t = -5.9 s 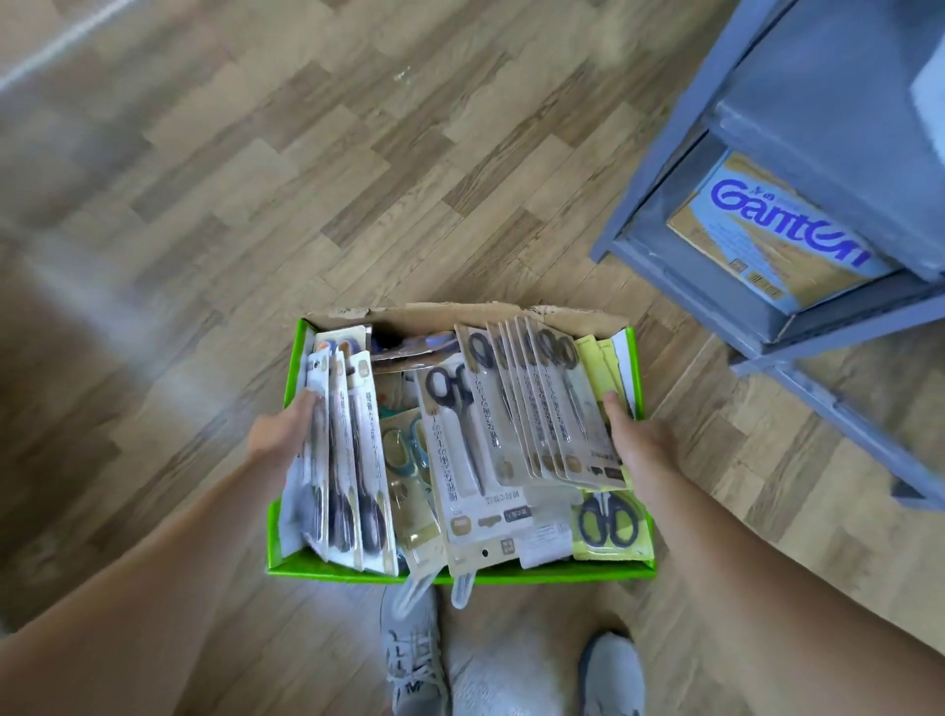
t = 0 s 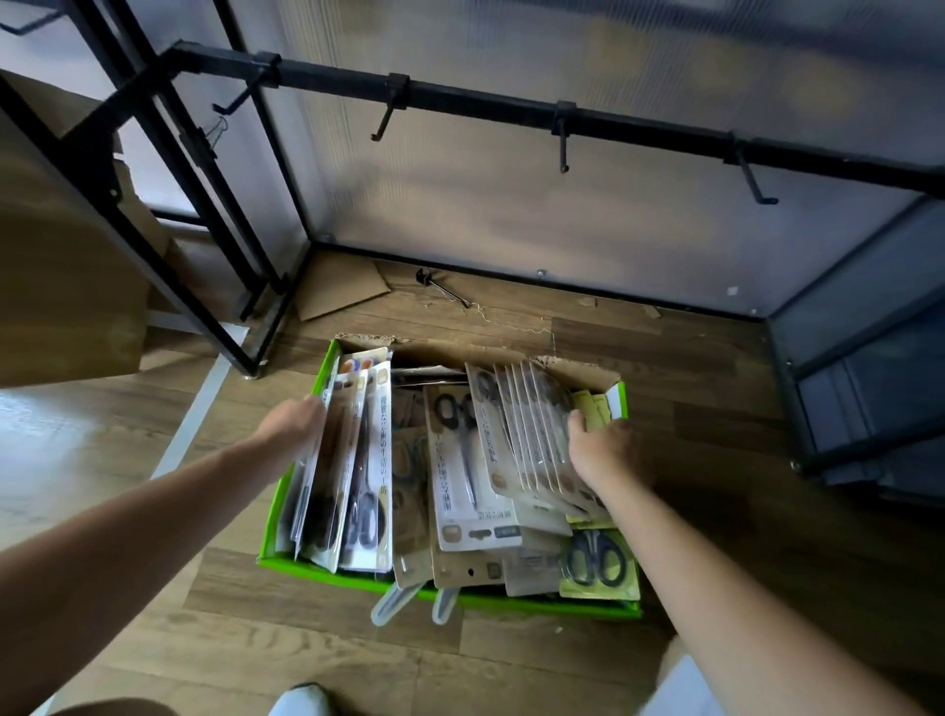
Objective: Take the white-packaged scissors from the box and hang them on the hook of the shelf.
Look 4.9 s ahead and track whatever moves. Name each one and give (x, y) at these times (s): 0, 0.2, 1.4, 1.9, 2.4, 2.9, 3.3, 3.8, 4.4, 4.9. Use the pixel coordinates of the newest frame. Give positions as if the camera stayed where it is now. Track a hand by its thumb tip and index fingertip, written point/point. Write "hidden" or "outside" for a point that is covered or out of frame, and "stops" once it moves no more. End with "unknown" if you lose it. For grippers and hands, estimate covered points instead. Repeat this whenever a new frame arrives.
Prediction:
white-packaged scissors: (561, 440) (566, 437) (598, 419) (546, 335) (478, 292) (309, 247) (236, 208) (236, 198) (235, 194) (243, 194)
right hand: (579, 410)/(614, 432) (538, 392)/(564, 393) (608, 379)/(600, 391) (594, 299)/(579, 347) (491, 296)/(490, 303) (323, 254)/(322, 246) (232, 150)/(236, 160) (232, 112)/(243, 123) (244, 110)/(262, 134) (249, 107)/(264, 129)

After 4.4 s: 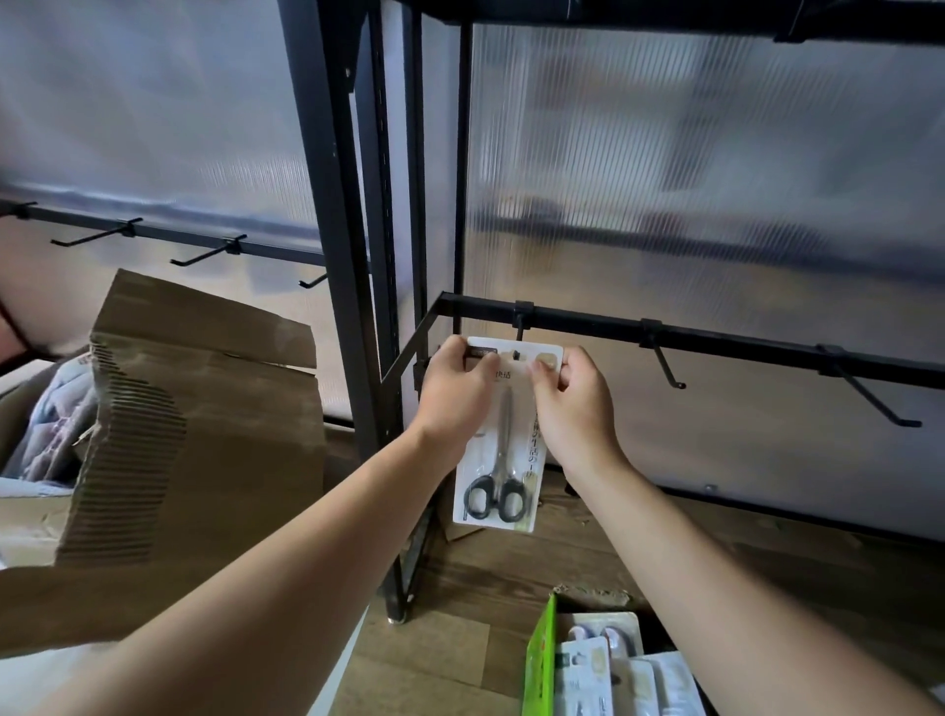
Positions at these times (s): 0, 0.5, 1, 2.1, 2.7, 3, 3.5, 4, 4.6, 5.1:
white-packaged scissors: (503, 434) (501, 430) (509, 394) stops
white-packaged scissors: hidden hidden hidden hidden hidden outside outside (896, 636) (703, 499) (559, 449)
left hand: (493, 351)/(496, 357) (503, 339)/(495, 342) (511, 337)/(504, 327) (666, 560)/(649, 569) (787, 659)/(805, 659) outside outside (932, 652)/(903, 648) (707, 461)/(695, 452) (559, 376)/(541, 403)
right hand: (537, 357)/(542, 377) (532, 352)/(535, 370) (536, 332)/(540, 345) (668, 537)/(664, 526) (806, 685)/(807, 676) outside outside/(925, 693) outside/(928, 658) (767, 476)/(759, 478) (597, 388)/(604, 413)

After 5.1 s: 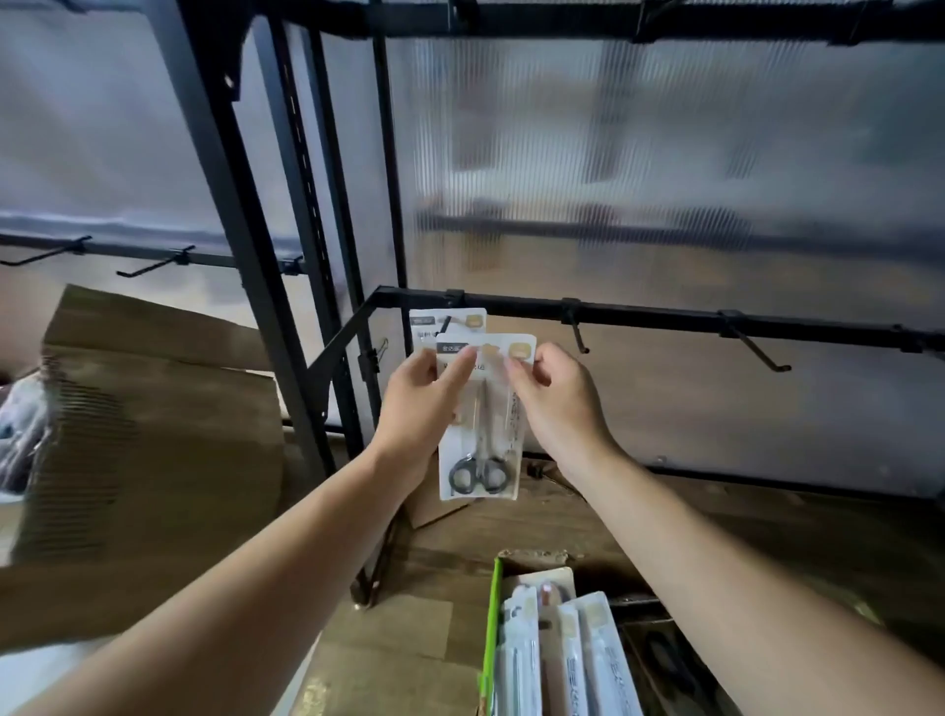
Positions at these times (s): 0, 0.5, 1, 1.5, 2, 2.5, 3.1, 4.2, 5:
white-packaged scissors: (483, 416) (439, 414) (433, 415) (439, 392) (448, 367) (448, 344) stops
white-packaged scissors: hidden hidden hidden hidden hidden hidden hidden outside (691, 509)
left hand: (469, 346)/(461, 375) (418, 327)/(423, 352) (419, 330)/(419, 355) (433, 313)/(424, 338) (433, 316)/(422, 344) (541, 418)/(527, 409) (753, 588)/(762, 591) (774, 647)/(796, 628) (640, 519)/(652, 449)
right hand: (507, 355)/(513, 377) (468, 342)/(477, 368) (460, 337)/(473, 365) (466, 321)/(479, 330) (477, 336)/(501, 341) (564, 414)/(570, 421) (757, 579)/(763, 577) (811, 677)/(832, 689) (697, 507)/(700, 475)

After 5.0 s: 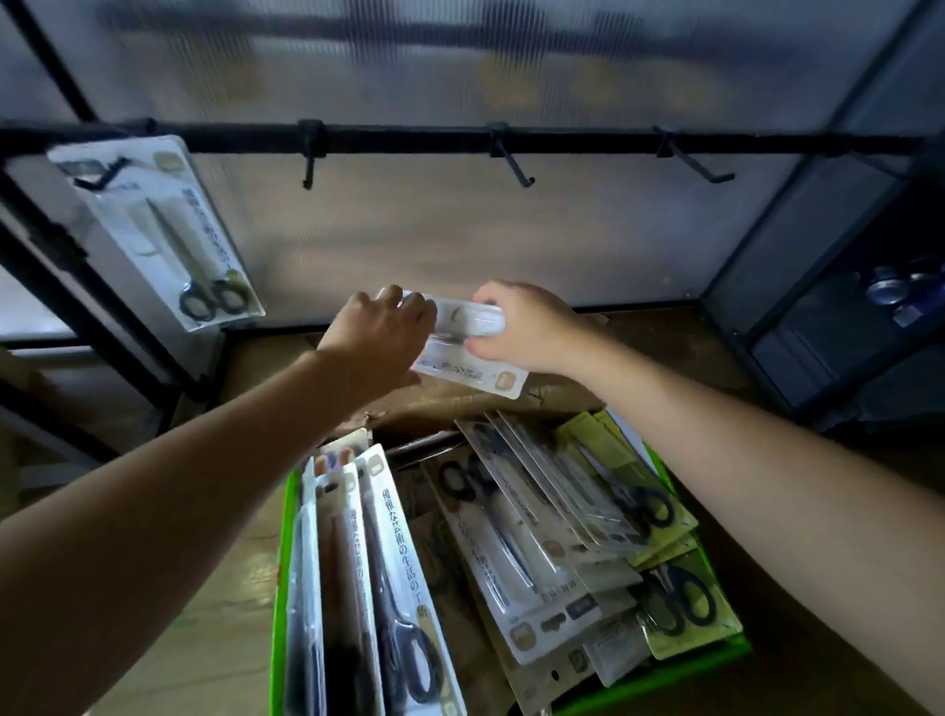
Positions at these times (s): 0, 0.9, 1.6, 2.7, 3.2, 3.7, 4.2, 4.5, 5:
white-packaged scissors: (461, 347) (247, 336) (144, 303) (171, 282) (177, 242) (165, 233) stops
left hand: (425, 367)/(429, 294) (211, 346)/(209, 338) (74, 260)/(62, 250) (72, 166)/(85, 194) (94, 162)/(83, 184) (246, 309)/(209, 280) (501, 477)/(481, 419) (515, 497)/(518, 421) (524, 473)/(526, 401)
right hand: (464, 344)/(472, 313) (267, 304)/(232, 236) (112, 257)/(123, 204) (122, 204)/(146, 155) (144, 198)/(179, 149) (286, 313)/(300, 250) (488, 457)/(493, 399) (527, 494)/(548, 451) (546, 458)/(540, 446)

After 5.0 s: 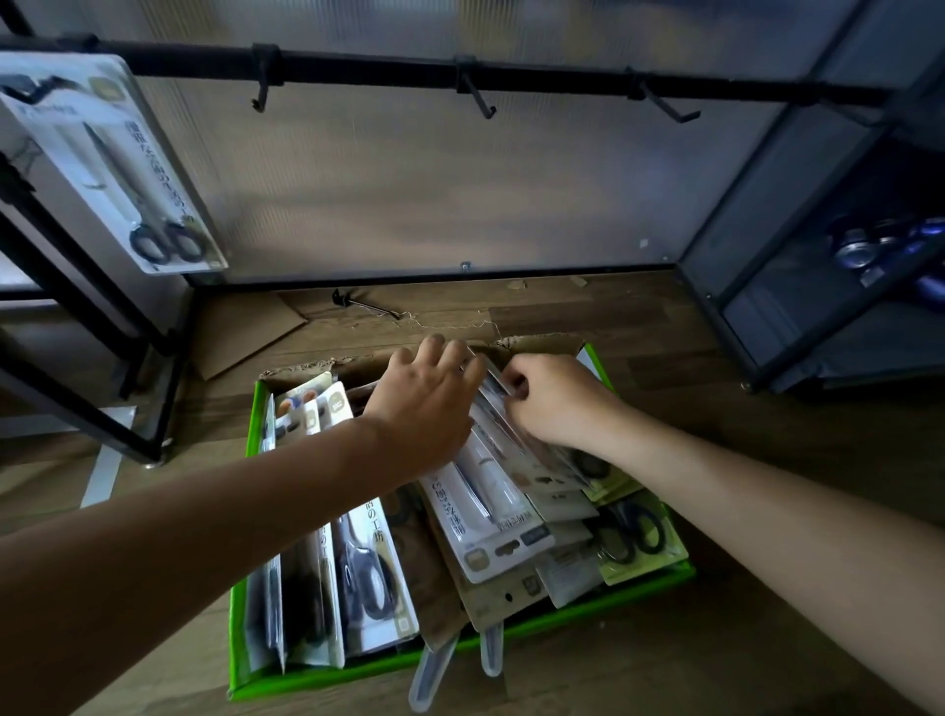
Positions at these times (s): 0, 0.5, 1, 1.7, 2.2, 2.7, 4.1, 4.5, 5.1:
white-packaged scissors: (529, 428) (493, 349) (417, 254) (178, 231) (90, 223) (104, 234) (120, 165) stops
left hand: (483, 410)/(487, 341) (474, 383)/(487, 359) (374, 241)/(387, 243) (111, 172)/(112, 214) outside outside (74, 177)/(36, 164) (268, 270)/(239, 222) (468, 407)/(474, 356)
right hand: (505, 396)/(500, 386) (497, 310)/(492, 313) (464, 207)/(451, 227) (171, 168)/(183, 109) (53, 132)/(57, 71) (64, 132)/(67, 61) (141, 162)/(170, 106) (310, 283)/(323, 241) (484, 434)/(504, 408)

